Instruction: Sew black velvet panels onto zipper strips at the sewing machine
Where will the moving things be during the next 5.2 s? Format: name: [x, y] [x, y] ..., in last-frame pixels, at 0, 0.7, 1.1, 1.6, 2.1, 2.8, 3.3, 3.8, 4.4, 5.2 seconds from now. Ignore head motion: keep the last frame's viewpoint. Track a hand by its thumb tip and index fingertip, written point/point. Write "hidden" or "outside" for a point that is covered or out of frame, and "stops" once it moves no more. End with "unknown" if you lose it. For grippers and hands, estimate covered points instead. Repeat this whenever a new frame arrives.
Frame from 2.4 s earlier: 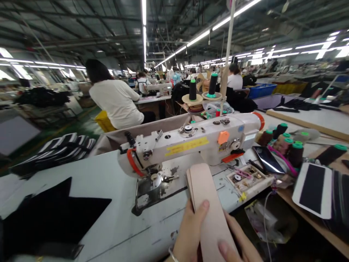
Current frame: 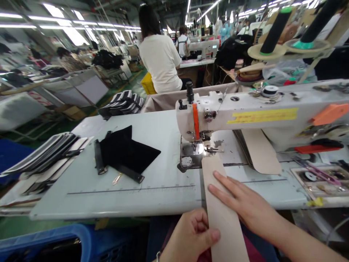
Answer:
beige rounded panel: [222, 211] [201, 188] [202, 185] [203, 186] [203, 182] [203, 184] [203, 185] [204, 192] stops
black velvet panel with zipper strip: [116, 144] [116, 144] [116, 144] [116, 144] [116, 144] [112, 145] [174, 186] [177, 193] stops
left hand: [218, 226]/[209, 233] [186, 161]/[195, 157] [185, 159]/[196, 155] [185, 160]/[196, 155] [182, 164]/[193, 158] [96, 142]/[71, 121] [179, 153]/[178, 152] [193, 152]/[193, 151] [194, 152]/[195, 153] [191, 151]/[191, 151]
right hand: [238, 199]/[214, 187] [210, 163]/[199, 159] [210, 160]/[199, 156] [211, 160]/[199, 156] [212, 164]/[202, 158] [209, 162]/[199, 158] [204, 166]/[196, 161] [203, 165]/[196, 158] stops

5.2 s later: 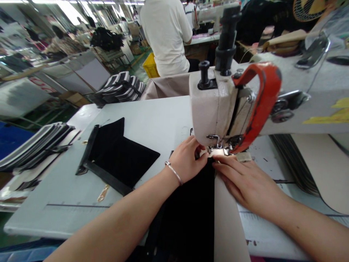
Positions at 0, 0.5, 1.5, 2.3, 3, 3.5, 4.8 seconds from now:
beige rounded panel: [227, 218] [229, 218] [235, 217] [235, 216] [236, 215] [234, 217] [232, 214]
black velvet panel with zipper strip: [188, 211] [190, 211] [201, 213] [201, 210] [198, 187] [195, 197] [198, 210]
left hand: [205, 155]/[205, 154] [205, 156]/[206, 153] [206, 154]/[207, 157] [205, 151]/[207, 152] [224, 261]/[226, 247] outside [208, 165]/[213, 162]

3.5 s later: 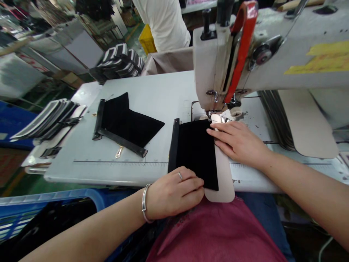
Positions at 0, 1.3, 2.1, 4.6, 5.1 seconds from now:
beige rounded panel: [224, 166] [222, 163] [222, 163] [221, 156] [221, 156]
black velvet panel with zipper strip: [194, 153] [196, 163] [196, 159] [199, 157] [199, 157]
left hand: [200, 195]/[205, 195] [205, 130]/[210, 129] [204, 127]/[209, 124] [204, 116]/[206, 128] [203, 116]/[205, 128]

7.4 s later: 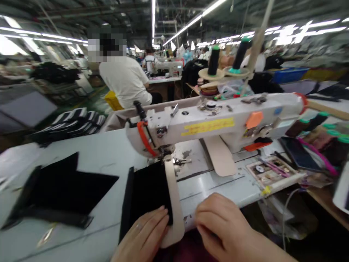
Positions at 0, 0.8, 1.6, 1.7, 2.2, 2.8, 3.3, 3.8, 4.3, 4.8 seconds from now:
right hand: [209, 219]/[199, 218] [187, 231]/[175, 229] [171, 145]/[170, 144] [171, 143]/[167, 140] [171, 136]/[171, 140] [177, 136]/[171, 135] [175, 136]/[169, 141] [174, 147]/[171, 149] [242, 131]/[249, 144] [269, 164]/[269, 164]

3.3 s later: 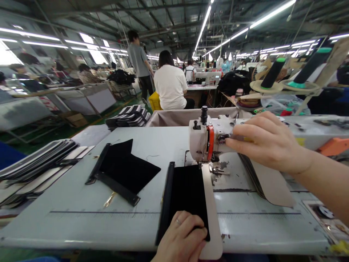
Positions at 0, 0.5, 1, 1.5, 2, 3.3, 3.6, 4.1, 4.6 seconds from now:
pink-handled thread snips: hidden hidden hidden [332, 205] [295, 202] [233, 163] [234, 149] [235, 132] [247, 135]
left hand: [202, 239]/[209, 237] [202, 239]/[209, 237] [202, 235]/[208, 231] [207, 222]/[207, 231] [211, 190]/[216, 193] [218, 144]/[222, 143] [215, 138]/[217, 139] [218, 131]/[214, 136] [221, 130]/[222, 131]
right hand: [237, 144]/[230, 147] [231, 155]/[229, 156] [336, 156]/[344, 175] [346, 209]/[343, 209] [281, 196]/[270, 192] [227, 165]/[228, 158] [225, 148]/[223, 141] [226, 132]/[223, 133] [236, 132]/[234, 135]

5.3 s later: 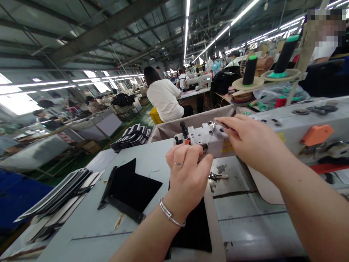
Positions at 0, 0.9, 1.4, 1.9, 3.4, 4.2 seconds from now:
beige rounded panel: [213, 222] [213, 222] [213, 222] [213, 222] [205, 198] [205, 198]
black velvet panel with zipper strip: [196, 224] [196, 224] [196, 224] [196, 224] [176, 199] [176, 191]
pink-handled thread snips: [222, 124] [248, 77] hidden hidden hidden hidden
left hand: [207, 158]/[212, 158] [205, 166]/[213, 161] [211, 259]/[209, 240] [203, 254]/[211, 241] [199, 192]/[202, 182] [203, 230]/[208, 228]
right hand: [226, 129]/[215, 122] [244, 68]/[246, 94] unknown

